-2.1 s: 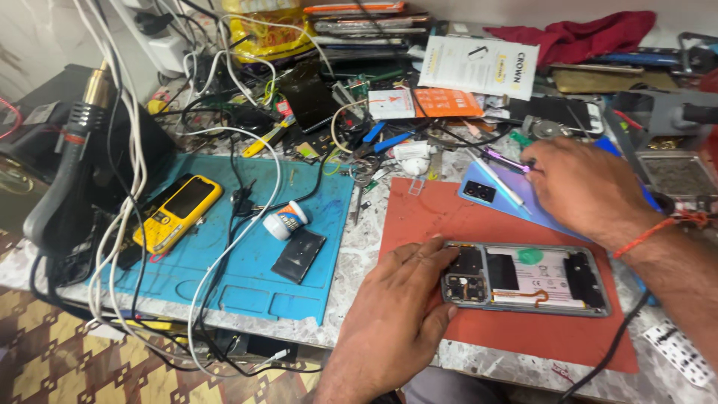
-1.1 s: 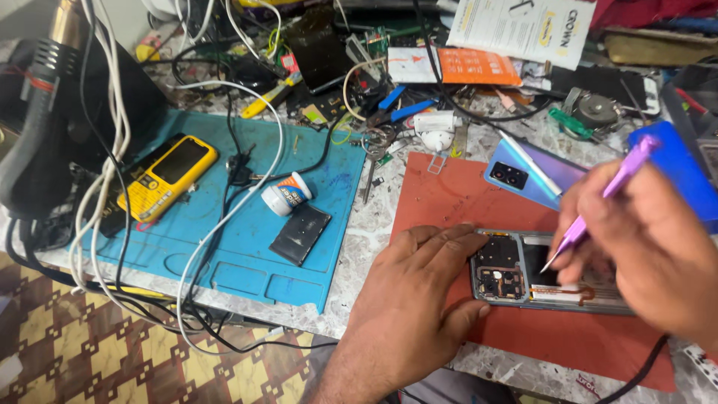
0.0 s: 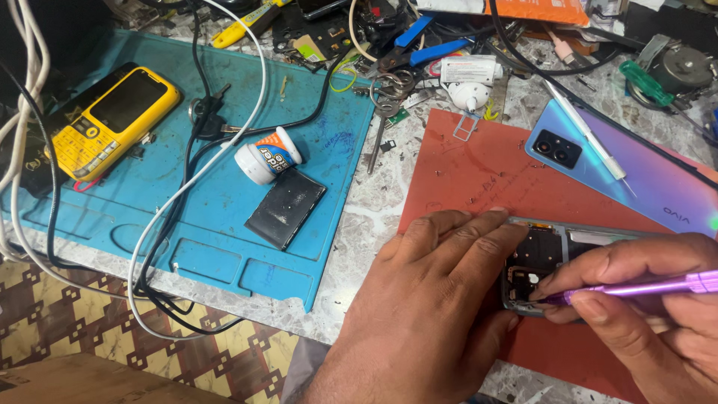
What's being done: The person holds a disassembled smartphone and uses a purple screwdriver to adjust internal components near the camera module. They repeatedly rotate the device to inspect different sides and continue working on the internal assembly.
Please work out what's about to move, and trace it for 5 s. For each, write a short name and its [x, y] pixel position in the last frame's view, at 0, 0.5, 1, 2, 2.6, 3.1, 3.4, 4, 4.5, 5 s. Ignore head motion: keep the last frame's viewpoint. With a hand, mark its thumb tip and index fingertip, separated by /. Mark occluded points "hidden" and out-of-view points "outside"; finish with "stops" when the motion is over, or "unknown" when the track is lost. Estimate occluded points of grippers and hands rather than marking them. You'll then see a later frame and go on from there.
purple screwdriver: [634, 290] [631, 294] [628, 290] [561, 359] [535, 317] [667, 353] [577, 353] [582, 380] [564, 355] [572, 364]
disassembled smartphone: [583, 252] [586, 249] [587, 250] [612, 276] [609, 277] [609, 267] [609, 263] [611, 264] [610, 251] [608, 256]
left hand: [506, 327]/[515, 219] [506, 324]/[493, 184] [506, 327]/[493, 183] [507, 325]/[504, 199] [510, 326]/[499, 206] [508, 328]/[497, 207] [495, 320]/[500, 206] [499, 317]/[501, 208] stops
right hand: [581, 291]/[561, 287] [577, 299]/[576, 292] [594, 286]/[596, 259] [545, 369]/[563, 364] [556, 353]/[551, 342] [607, 372]/[631, 350] [591, 337]/[562, 302] [551, 334]/[542, 304] [576, 331]/[537, 306] [554, 338]/[539, 302]

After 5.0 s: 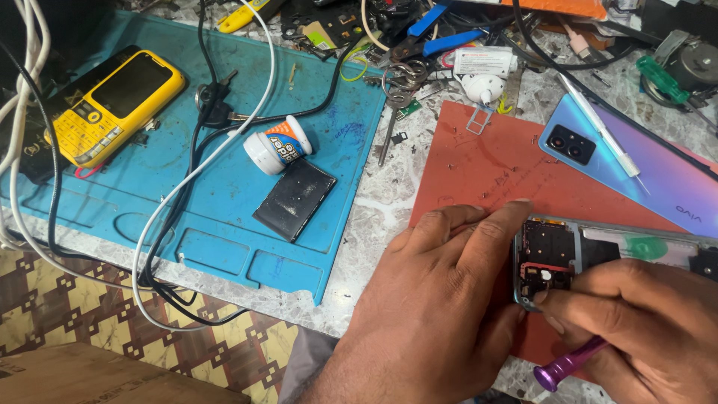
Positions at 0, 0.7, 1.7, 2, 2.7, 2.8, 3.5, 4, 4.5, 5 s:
purple screwdriver: [576, 358] [566, 360] [558, 345] [620, 348] outside [673, 310] [637, 348] [640, 349] [632, 350] [632, 355]
disassembled smartphone: [617, 252] [620, 255] [619, 252] [605, 254] [597, 269] [597, 269] [613, 259] [614, 262] stops
left hand: [506, 309]/[511, 201] [507, 314]/[512, 203] [507, 313]/[524, 234] [502, 315]/[516, 281] [493, 338]/[511, 313] [497, 341]/[523, 313] [490, 349]/[525, 317] [486, 350]/[523, 313] [491, 347]/[521, 304] [486, 347]/[515, 312]
right hand: [558, 333]/[544, 297] [568, 345]/[547, 303] [571, 330]/[536, 294] [575, 303]/[565, 284] [649, 279]/[607, 259] outside/[622, 261] [573, 324]/[575, 321] [566, 319]/[570, 313] [558, 332]/[562, 318] [556, 328]/[559, 321]

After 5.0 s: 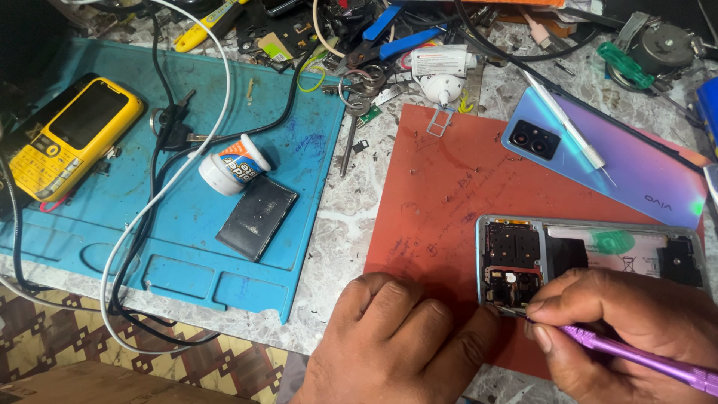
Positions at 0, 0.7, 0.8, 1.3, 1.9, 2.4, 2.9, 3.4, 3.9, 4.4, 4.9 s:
purple screwdriver: [615, 349] [614, 351] [608, 351] [607, 353] [608, 352] [608, 356] [600, 360] stops
left hand: [463, 352]/[490, 315] [458, 355]/[482, 312] [482, 343]/[496, 311] [473, 348]/[494, 311] [454, 355]/[484, 316] [456, 353]/[482, 314] [455, 353]/[485, 307] [454, 353]/[486, 311] [457, 356]/[484, 309] stops
right hand: [540, 325]/[542, 318] [531, 334]/[538, 320] [532, 333]/[536, 319] [532, 331]/[536, 321] [534, 332]/[536, 322] [528, 332]/[534, 319] stops

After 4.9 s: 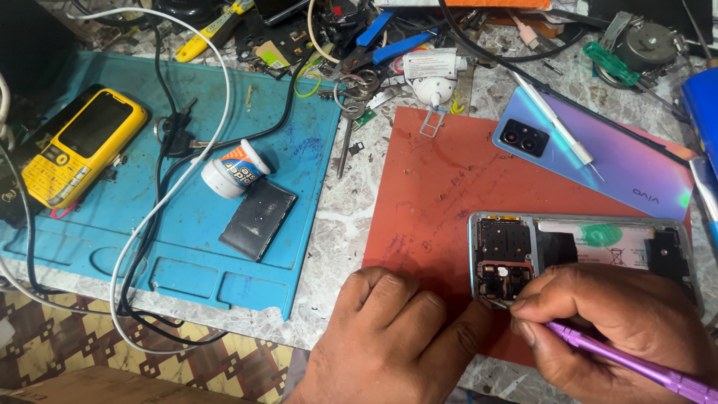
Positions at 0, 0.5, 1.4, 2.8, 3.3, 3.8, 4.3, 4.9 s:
purple screwdriver: [599, 349] [599, 349] [624, 325] [558, 138] [501, 141] [512, 258] [513, 271] [533, 254]
disassembled smartphone: [578, 255] [577, 254] [572, 249] [577, 264] [577, 263] [512, 234] stops
left hand: [457, 351]/[482, 304] [456, 351]/[482, 304] [464, 342]/[475, 310] [471, 332]/[485, 300] [475, 331]/[482, 295] stops
right hand: [524, 330]/[530, 313] [524, 330]/[530, 313] [557, 313]/[551, 305] [533, 149]/[530, 131] [501, 161]/[503, 145] [515, 270]/[503, 245] [518, 279]/[504, 259] [537, 265]/[515, 254]

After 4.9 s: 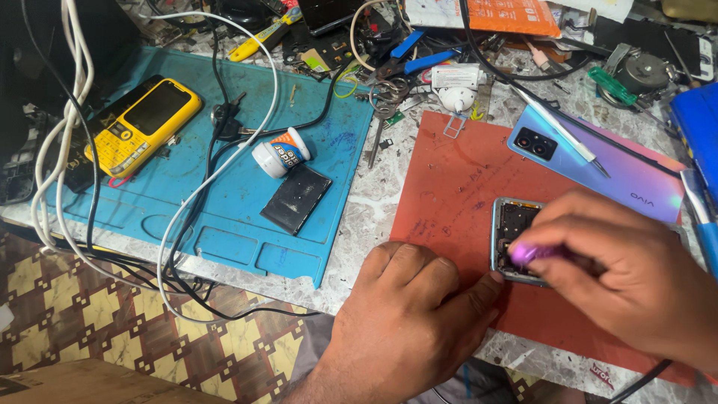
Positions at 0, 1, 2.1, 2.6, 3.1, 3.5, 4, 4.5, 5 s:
purple screwdriver: [538, 254] [588, 216] [557, 253] [558, 241] [565, 237] [568, 236] [564, 249] [560, 249] [558, 241]
disassembled smartphone: [522, 227] [538, 239] [552, 233] [558, 248] [551, 234] [552, 229] [559, 249] stops
left hand: [486, 317]/[500, 282] [485, 319]/[505, 282] [488, 322]/[509, 280] [487, 318]/[510, 279] [493, 311]/[502, 283] [488, 314]/[500, 285] [491, 337]/[499, 291] [493, 357]/[504, 285] [491, 353]/[503, 283]
right hand: [543, 265]/[523, 253] [561, 234]/[620, 143] [543, 267]/[553, 211] [546, 264]/[564, 204] [532, 256]/[581, 191] [527, 260]/[582, 188] [531, 266]/[590, 192] [526, 261]/[584, 192] [523, 266]/[576, 189]

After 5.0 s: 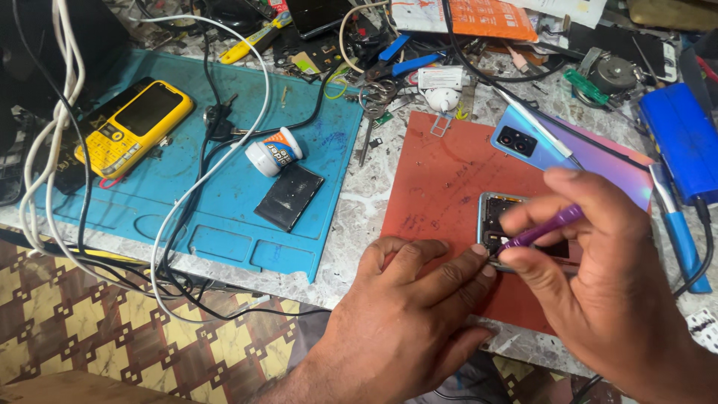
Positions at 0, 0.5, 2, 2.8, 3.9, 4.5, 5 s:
purple screwdriver: [538, 230] [538, 226] [550, 169] [569, 148] stops
disassembled smartphone: [538, 241] [540, 241] [567, 242] [556, 210] [669, 236] [717, 233] [644, 193]
left hand: [479, 344]/[490, 275] [479, 342]/[488, 278] [476, 340]/[474, 291] [479, 244]/[488, 180] [568, 255]/[579, 225] [640, 258]/[643, 230] [587, 209]/[573, 189]
right hand: [508, 259]/[555, 184] [515, 256]/[557, 181] [560, 191]/[592, 115] [570, 231]/[562, 201] [618, 272]/[632, 208] [645, 261]/[676, 225] [621, 236]/[658, 208]

